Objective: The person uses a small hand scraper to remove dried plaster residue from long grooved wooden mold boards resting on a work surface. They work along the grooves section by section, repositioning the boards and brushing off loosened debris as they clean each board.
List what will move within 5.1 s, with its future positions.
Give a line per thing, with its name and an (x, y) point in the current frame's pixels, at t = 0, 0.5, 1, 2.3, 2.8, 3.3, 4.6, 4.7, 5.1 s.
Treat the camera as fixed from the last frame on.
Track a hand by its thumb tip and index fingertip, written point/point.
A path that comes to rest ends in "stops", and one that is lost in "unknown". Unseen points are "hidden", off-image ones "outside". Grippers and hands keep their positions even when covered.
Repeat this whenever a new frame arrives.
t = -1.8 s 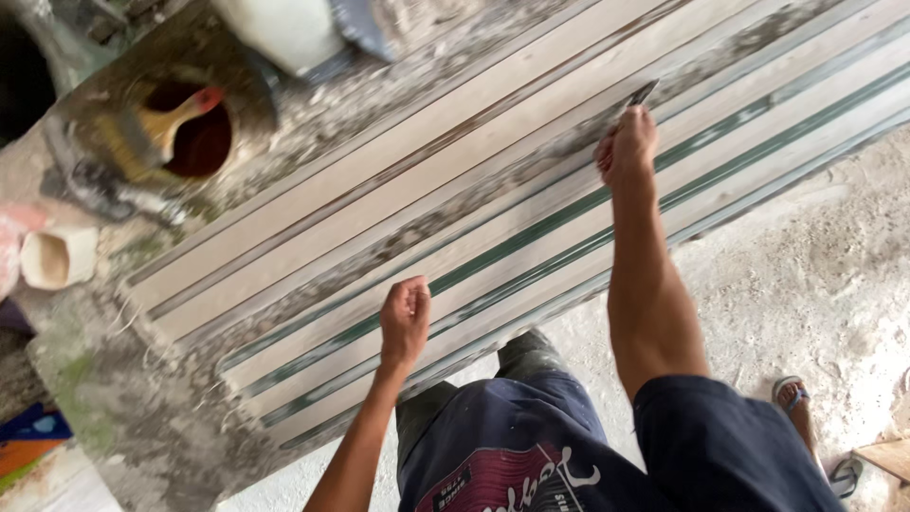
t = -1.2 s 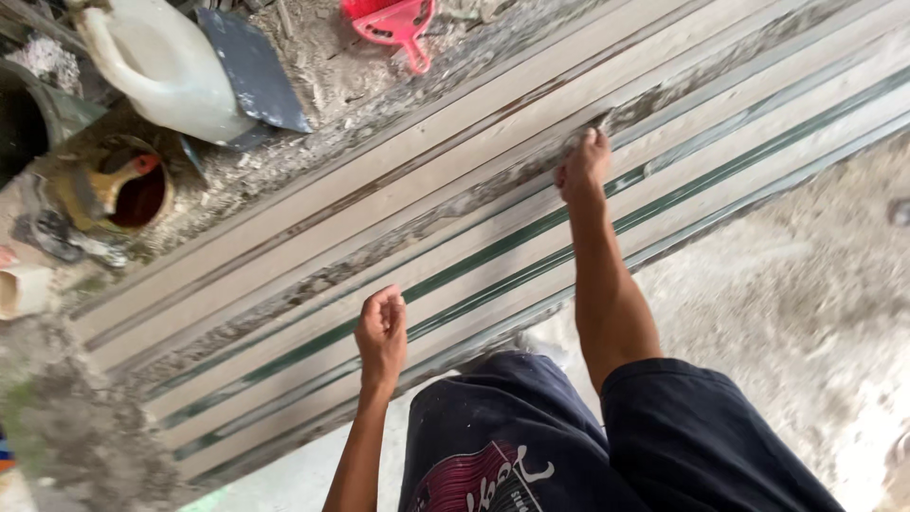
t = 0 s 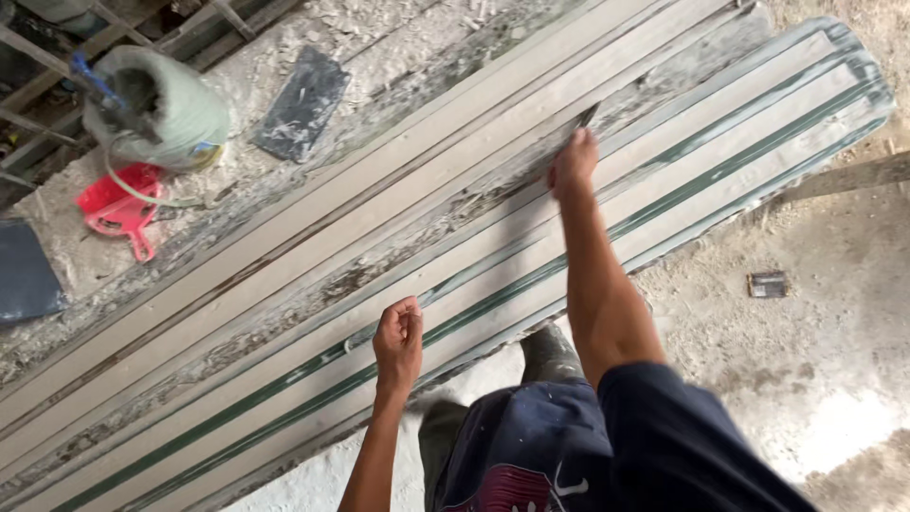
small red-handled scraper: (584, 121) (584, 123) (752, 19) (797, 27) (754, 17) outside (560, 49) (598, 24) (598, 25)
left hand: (416, 313)/(414, 305) (438, 277)/(435, 276) (515, 217)/(508, 212) (554, 106)/(512, 97) (562, 114)/(514, 93) (568, 122)/(527, 94) (544, 176)/(515, 167) (532, 184)/(507, 173) (525, 192)/(504, 210)
right hand: (582, 120)/(569, 132) (575, 122)/(568, 123) (754, 16)/(737, 23) (807, 23)/(781, 31) (769, 14)/(757, 35) outside (554, 76)/(538, 78) (582, 56)/(566, 59) (582, 51)/(567, 57)

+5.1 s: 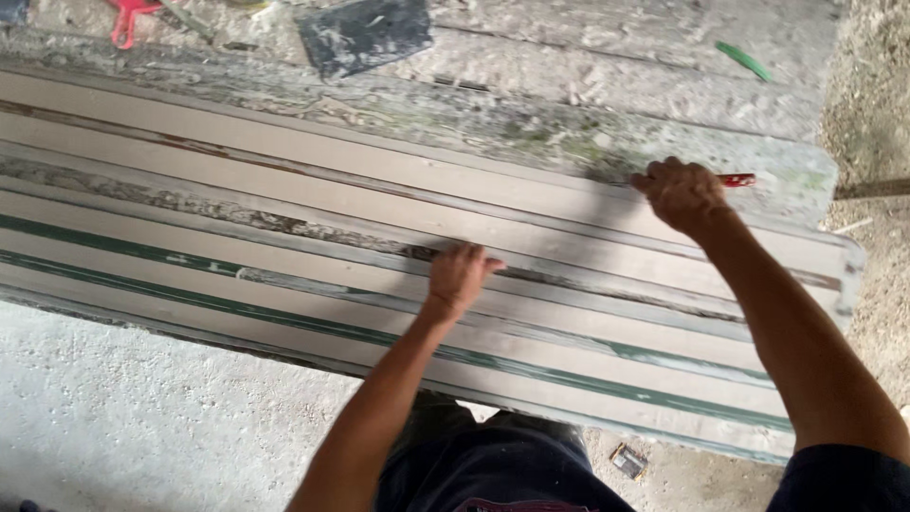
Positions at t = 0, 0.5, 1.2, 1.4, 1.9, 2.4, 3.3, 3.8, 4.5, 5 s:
small red-handled scraper: (682, 181) (459, 131) (531, 144) (455, 122) (424, 124) (455, 148) (249, 99) (374, 114) (114, 70) (315, 109)
left hand: (505, 262)/(477, 260) (524, 251)/(508, 247) (376, 216)/(358, 203) (355, 218)/(338, 206) (272, 126)/(248, 100) (287, 137)/(272, 130) (246, 162)/(229, 136) (214, 198)/(194, 176) (107, 146)/(89, 121) (81, 157)/(61, 133)
right hand: (652, 190)/(638, 182) (437, 143)/(430, 129) (512, 157)/(496, 139) (435, 133)/(414, 125) (417, 135)/(401, 124) (446, 154)/(429, 145) (249, 107)/(220, 97) (368, 125)/(359, 108) (110, 74)/(97, 66) (311, 122)/(303, 102)

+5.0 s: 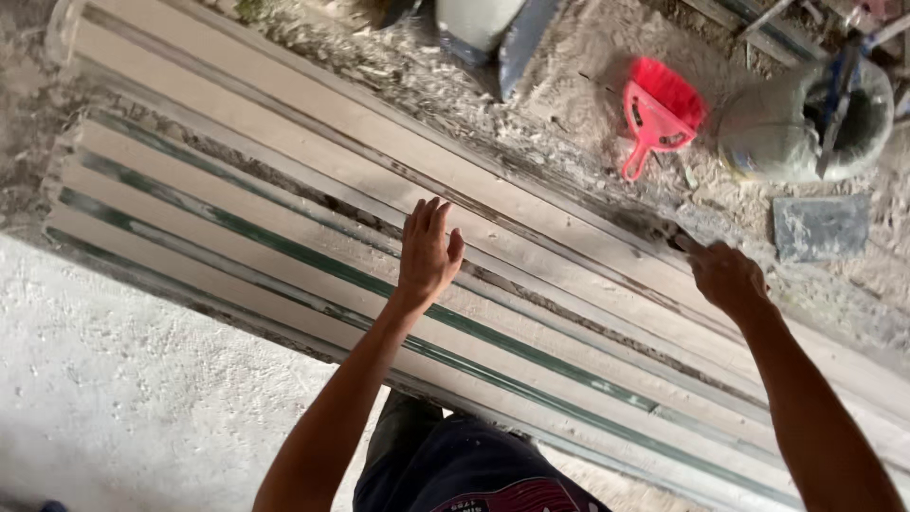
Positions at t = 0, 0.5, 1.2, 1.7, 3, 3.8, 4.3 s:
small red-handled scraper: (694, 249) (516, 159) (551, 181) (364, 69) (276, 38) outside (511, 174)
left hand: (456, 229)/(446, 200) (393, 115)/(384, 78) (308, 147)/(284, 106) (305, 155)/(286, 112) (309, 186)/(320, 155) (298, 168)/(304, 143) (285, 187)/(289, 172)
right hand: (684, 257)/(669, 230) (513, 165)/(502, 158) (535, 186)/(541, 174) (349, 67)/(332, 60) (263, 32)/(242, 12) outside (491, 167)/(501, 163)

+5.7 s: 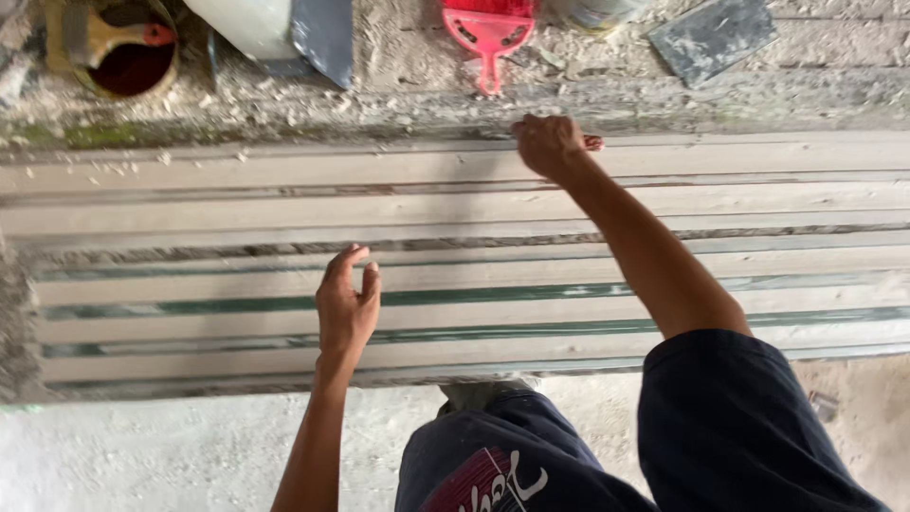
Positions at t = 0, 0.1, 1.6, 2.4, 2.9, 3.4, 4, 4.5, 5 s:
small red-handled scraper: (555, 137) (582, 137) (830, 155) outside outside outside outside outside outside
long brown-striped mold board: (498, 185) (498, 185) (498, 185) (632, 225) (662, 220) (691, 209) (747, 203) (812, 164) (906, 146)
left hand: (375, 262)/(367, 247) (386, 272)/(378, 258) (712, 250)/(689, 259) (690, 257)/(671, 269) (667, 257)/(642, 270) (666, 259)/(639, 274) (677, 258)/(657, 273) (675, 235)/(657, 255) (742, 254)/(727, 246)
right hand: (522, 137)/(523, 134) (547, 140)/(547, 129) (825, 155)/(819, 144) outside outside outside outside outside outside

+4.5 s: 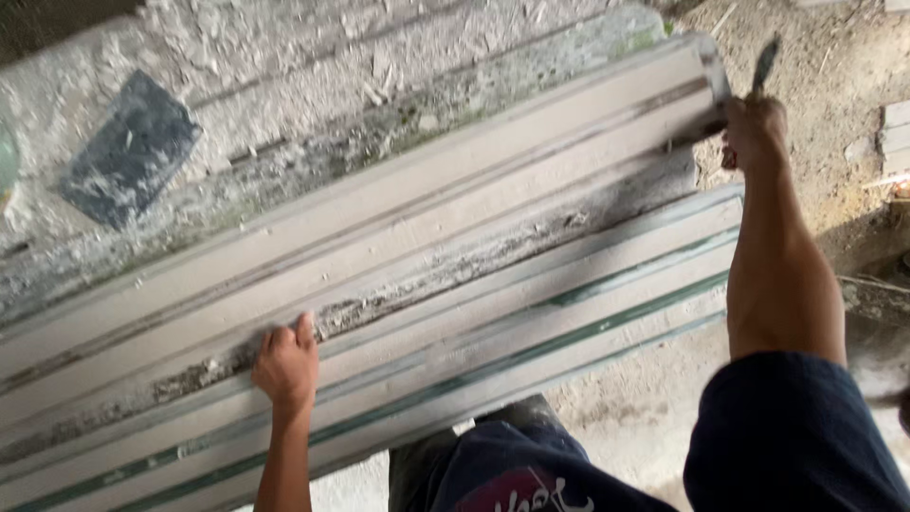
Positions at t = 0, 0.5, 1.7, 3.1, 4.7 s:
small red-handled scraper: (758, 88) (628, 224) (803, 137) (778, 184) (703, 302)
long brown-striped mold board: (363, 232) (330, 219) stops
long green-striped mold board: (384, 384) (384, 384) (393, 374) (369, 399) (307, 377)
left hand: (309, 319)/(294, 347) (351, 335)/(334, 331) (359, 329)/(335, 331) (368, 360)/(342, 339) (284, 452)/(302, 435)
right hand: (730, 108)/(731, 121) (605, 226)/(595, 219) (799, 151)/(802, 156) (745, 170)/(741, 179) (707, 305)/(703, 300)

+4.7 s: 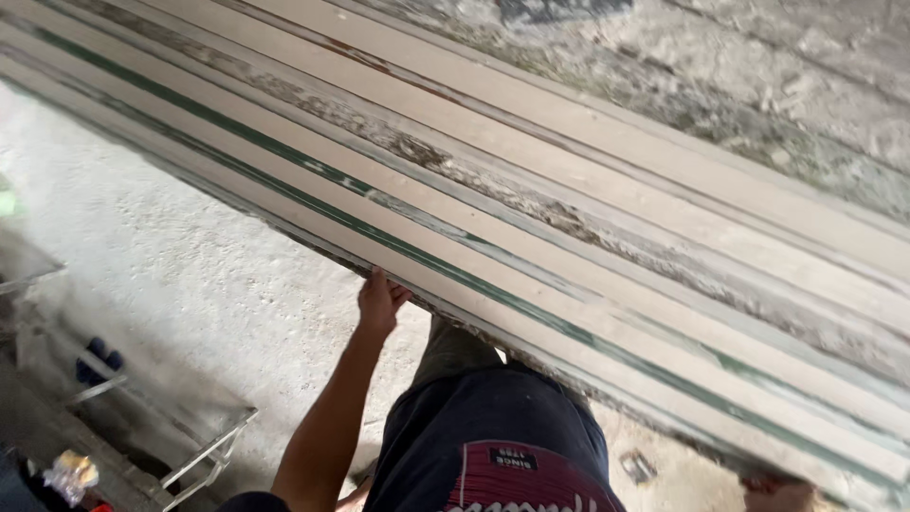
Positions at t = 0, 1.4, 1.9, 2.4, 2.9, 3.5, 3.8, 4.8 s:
small red-handled scraper: (768, 488) outside (822, 340) (554, 197) (584, 213) (382, 98) (340, 83) (375, 134)
long green-striped mold board: (412, 235) (485, 284) (454, 247) stops
left hand: (377, 264)/(392, 266) (369, 260)/(331, 259) (433, 228)/(373, 222) (455, 231)/(386, 217) (471, 234)/(404, 220) (492, 254)/(464, 232) (297, 158)/(274, 139) (243, 104)/(231, 77)
right hand: (769, 493)/(769, 487) outside (789, 338)/(766, 323) (523, 213)/(511, 197) (549, 219)/(549, 209) (348, 103)/(354, 95) (310, 86)/(330, 85) (358, 131)/(377, 139)

